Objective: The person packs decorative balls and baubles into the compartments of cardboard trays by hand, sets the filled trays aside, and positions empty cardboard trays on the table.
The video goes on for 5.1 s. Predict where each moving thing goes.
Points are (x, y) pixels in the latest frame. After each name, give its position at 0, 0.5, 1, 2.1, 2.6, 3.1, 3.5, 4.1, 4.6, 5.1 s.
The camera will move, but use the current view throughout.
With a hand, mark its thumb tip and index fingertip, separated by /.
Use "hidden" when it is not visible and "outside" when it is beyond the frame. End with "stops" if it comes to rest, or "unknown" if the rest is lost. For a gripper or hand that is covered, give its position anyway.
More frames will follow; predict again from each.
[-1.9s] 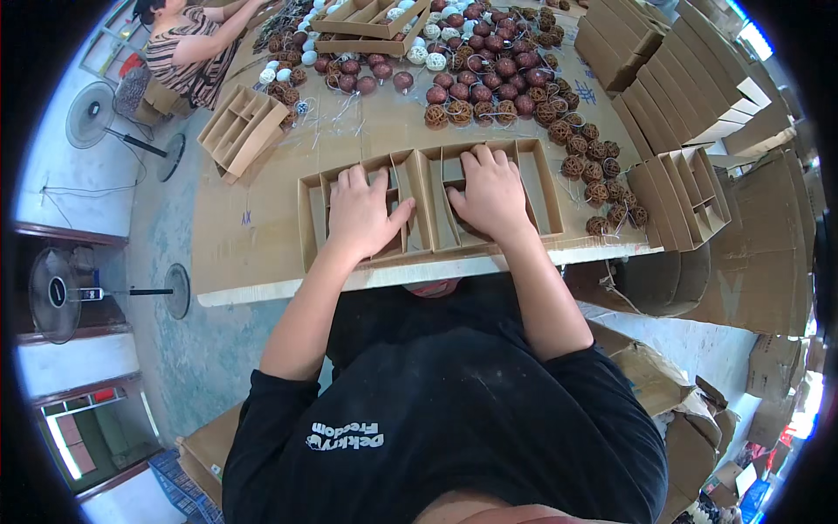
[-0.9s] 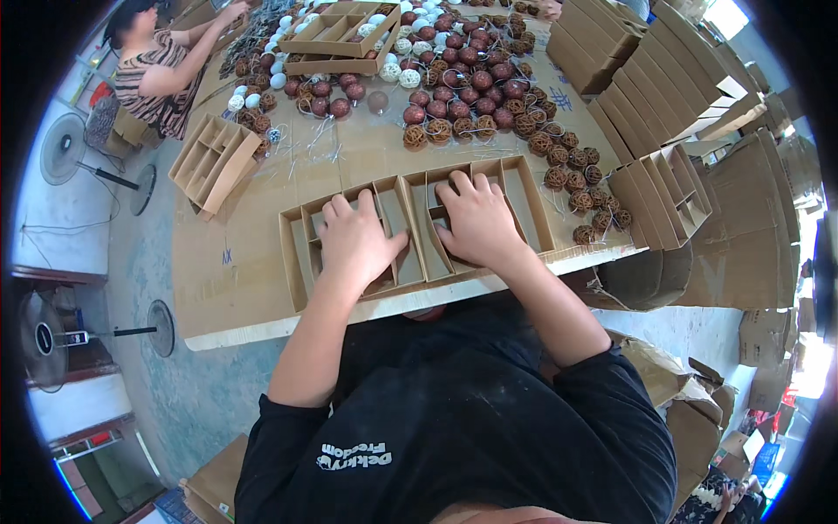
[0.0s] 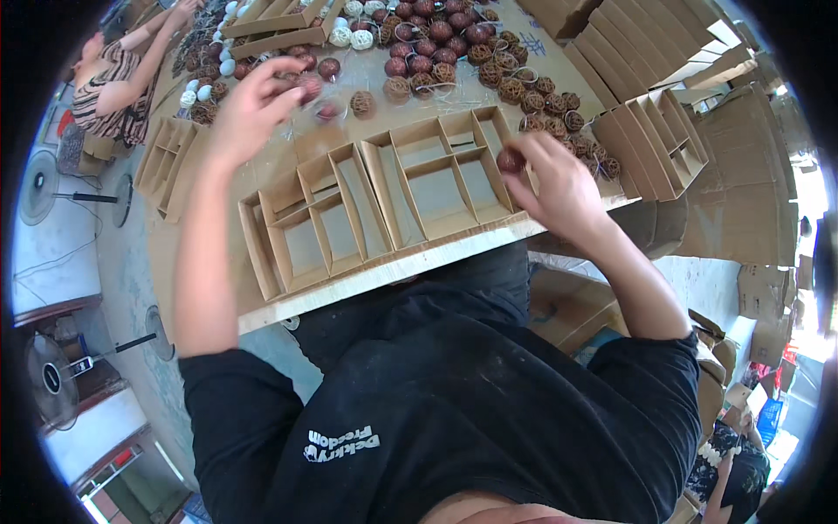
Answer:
cardboard divider tray: (316, 220) (316, 220) (316, 220) (316, 206) (316, 208) (316, 208) (316, 208) (316, 208) (305, 206) (306, 210)
cardboard divider tray: (443, 177) (443, 177) (443, 177) (459, 184) (450, 182) (450, 182) (450, 182) (450, 182) (459, 188) (459, 185)
dark red glitter bauble: (511, 161) (518, 189) (519, 189) (525, 212) stops
dark red glitter bauble: (308, 86) (314, 56) (249, 169) (252, 199) stops
white wicker ball: (361, 41) (361, 41) (361, 41) (361, 41) (361, 41) (367, 47) (513, 103) (520, 177) (521, 184) (518, 185)
white wicker ball: (340, 37) (340, 37) (340, 37) (340, 37) (340, 37) (333, 43) (328, 47) (250, 197) (258, 214) (263, 206)
left hand: (299, 89)/(302, 72) (294, 60)/(307, 49) (234, 175)/(249, 152) (263, 211)/(250, 185) (259, 207)/(248, 180) (343, 28)/(342, 28) (316, 47)/(322, 34) (239, 210)/(253, 174) (263, 224)/(259, 198) (266, 218)/(259, 191)
right hand: (510, 178)/(512, 146) (517, 202)/(513, 162) (526, 199)/(513, 175) (524, 229)/(520, 199) (518, 182)/(524, 154) (373, 46)/(376, 37) (513, 120)/(520, 87) (530, 180)/(521, 161) (526, 193)/(519, 162) (526, 232)/(516, 167)

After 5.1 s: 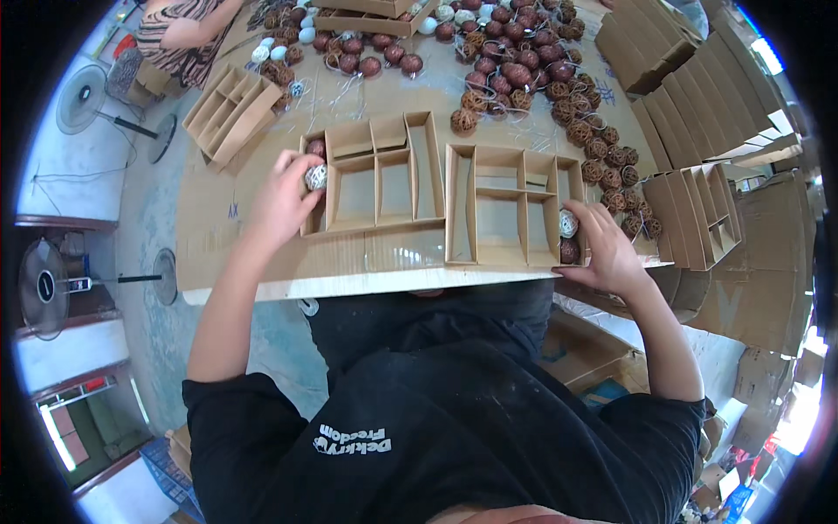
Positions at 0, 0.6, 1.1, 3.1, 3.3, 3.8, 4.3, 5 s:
white wicker ball: (317, 177) (316, 174) (311, 196) hidden hidden (314, 195) stops
dark red glitter bauble: hidden hidden hidden (553, 125) (547, 114) (580, 132) (486, 191) (460, 244)
brown wicker ball: (474, 101) (474, 101) (474, 101) (454, 78) (448, 81) (356, 85) (397, 206) (408, 96)
left hand: (316, 189)/(317, 161) (314, 190)/(312, 165) (299, 223)/(303, 190) (444, 88)/(445, 66) (439, 91)/(443, 70) (349, 94)/(351, 75) (393, 225)/(401, 193) (405, 109)/(412, 87)
right hand: (563, 269)/(568, 205) (563, 271)/(565, 209) (569, 149)/(575, 128) (557, 134)/(564, 117) (551, 124)/(557, 106) (584, 141)/(587, 122) (498, 211)/(495, 177) (464, 263)/(462, 234)

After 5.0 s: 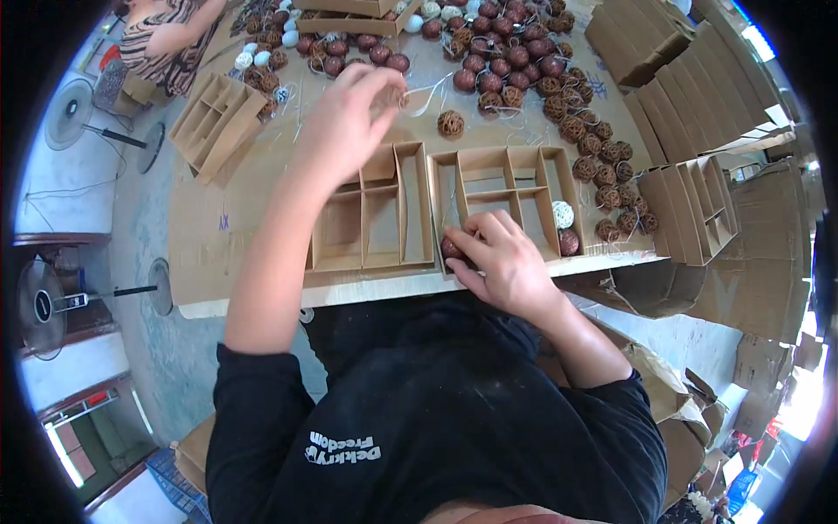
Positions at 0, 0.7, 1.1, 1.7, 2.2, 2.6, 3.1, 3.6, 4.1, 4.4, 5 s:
cardboard divider tray: (504, 207) (504, 207) (504, 207) (505, 195) (506, 192) (510, 179) (510, 174) (510, 174) (510, 174) (510, 174) (519, 237)
dark red glitter bauble: (453, 245) (448, 254) (457, 251) (452, 231) (448, 158) (455, 140) (455, 133) (449, 125) (431, 147) stops
dark red glitter bauble: (398, 63) (389, 56) (411, 167) (415, 236) (411, 253) (418, 246) (423, 239) (425, 246) (417, 243) (421, 240) hidden
left hand: (392, 110)/(398, 88) (394, 58)/(388, 48) (393, 167)/(404, 148) (413, 244)/(416, 218) (416, 272)/(416, 234) (425, 270)/(425, 226) (428, 268)/(445, 219) (430, 268)/(437, 224) (422, 257)/(432, 220) (422, 252)/(430, 219) (433, 279)/(438, 253)
right hand: (458, 264)/(456, 235) (449, 279)/(452, 252) (449, 272)/(456, 241) (455, 235)/(453, 218) (450, 142)/(450, 135) (449, 159)/(454, 126) (451, 149)/(457, 124) (444, 145)/(453, 121) (709, 183)/(701, 164) unknown

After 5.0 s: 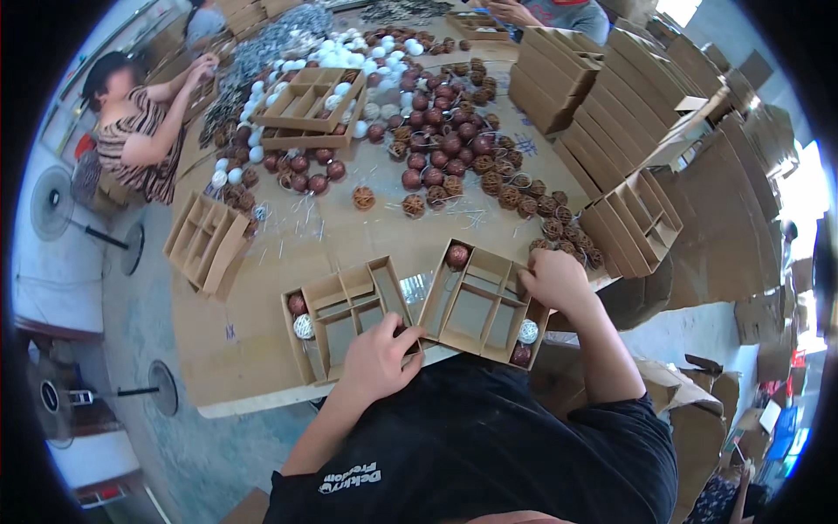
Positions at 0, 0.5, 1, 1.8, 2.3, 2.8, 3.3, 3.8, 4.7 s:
cardboard divider tray: (486, 303) (463, 275) (452, 268) stops
white wicker ball: hidden hidden hidden hidden (380, 288) (382, 296) (385, 302) stops
white wicker ball: hidden hidden hidden hidden (415, 266) (402, 273) (403, 279) (409, 276) (406, 270)
left hand: (420, 357)/(419, 335) (425, 349)/(424, 333) (400, 357)/(388, 311) (298, 335)/(282, 314) (390, 301)/(381, 276) (389, 311)/(377, 301) (387, 315)/(376, 304) (351, 230)/(341, 226) (364, 113)/(373, 107)
right hand: (523, 273)/(536, 272) (474, 227)/(478, 218) (401, 101)/(407, 96) (387, 121)/(390, 108) (408, 290)/(389, 240) (408, 279)/(398, 261) (408, 285)/(402, 271) (419, 293)/(413, 268) (439, 77)/(448, 59)

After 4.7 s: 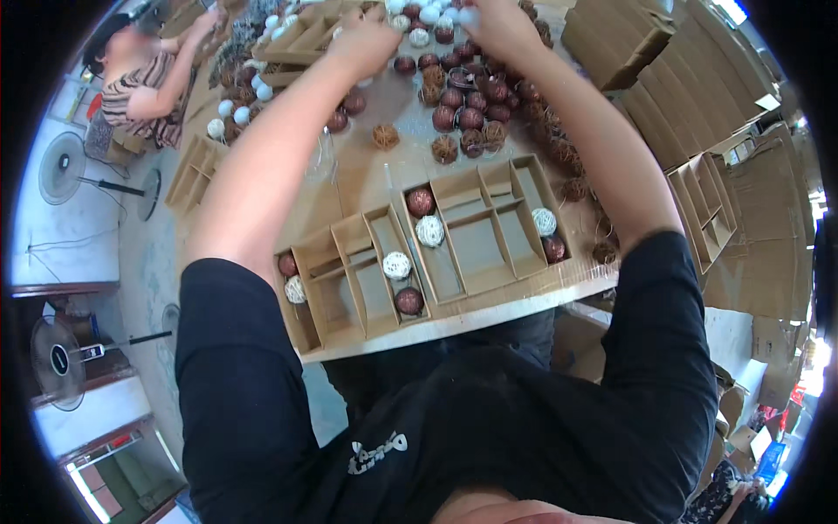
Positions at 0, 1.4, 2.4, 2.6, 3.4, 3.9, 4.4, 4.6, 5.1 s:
smooth white bauble: (469, 17) (513, 191) (518, 200) stops
smooth white bauble: hidden hidden hidden hidden hidden (304, 261) (291, 321) (293, 315) (296, 313)
smooth white bauble: hidden hidden hidden hidden outside (300, 241) (372, 242) (376, 249) (382, 258)
left hand: (373, 51)/(383, 44) (407, 250)/(407, 222) (408, 289)/(409, 257) (300, 300)/(291, 282) (258, 311)/(260, 314) (327, 269)/(287, 233) (297, 332)/(285, 305) (298, 322)/(287, 305) (304, 321)/(293, 306)
right hand: (460, 10)/outside (511, 193)/(515, 166) (509, 167)/(516, 147) (438, 35)/(453, 30) outside (303, 274)/(292, 238) (377, 248)/(372, 222) (380, 254)/(374, 232) (380, 253)/(380, 232)

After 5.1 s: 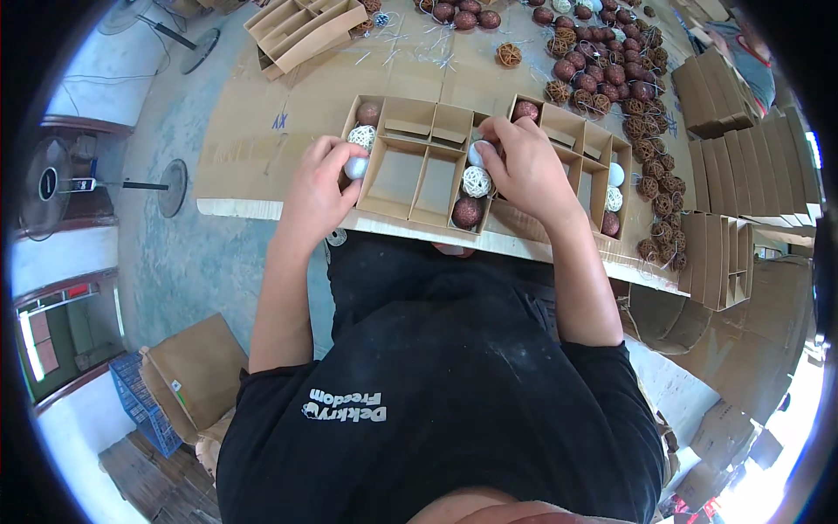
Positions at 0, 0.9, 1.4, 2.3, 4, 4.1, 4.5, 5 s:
brown wicker ball: (508, 55) (508, 55) (508, 55) (508, 55) (508, 55) (508, 55) (496, 51) (522, 131)
smooth white bauble: (479, 153) (490, 145) (497, 140) (497, 140) (497, 140) (497, 140) (497, 140) hidden
brown wicker ball: (600, 103) (600, 103) (600, 103) (600, 103) (600, 103) (600, 103) (576, 104) (652, 155)
left hand: (358, 178)/(359, 156) (358, 179)/(359, 157) (354, 178)/(360, 152) (351, 182)/(360, 158) (313, 141)/(310, 129) (297, 142)/(295, 131) (493, 49)/(496, 27) (504, 137)/(514, 109)
right hand: (478, 148)/(484, 133) (437, 228)/(477, 141) (434, 228)/(476, 143) (457, 227)/(499, 142) (601, 95)/(608, 88) (609, 95)/(616, 88) (575, 101)/(581, 98) (659, 155)/(650, 145)

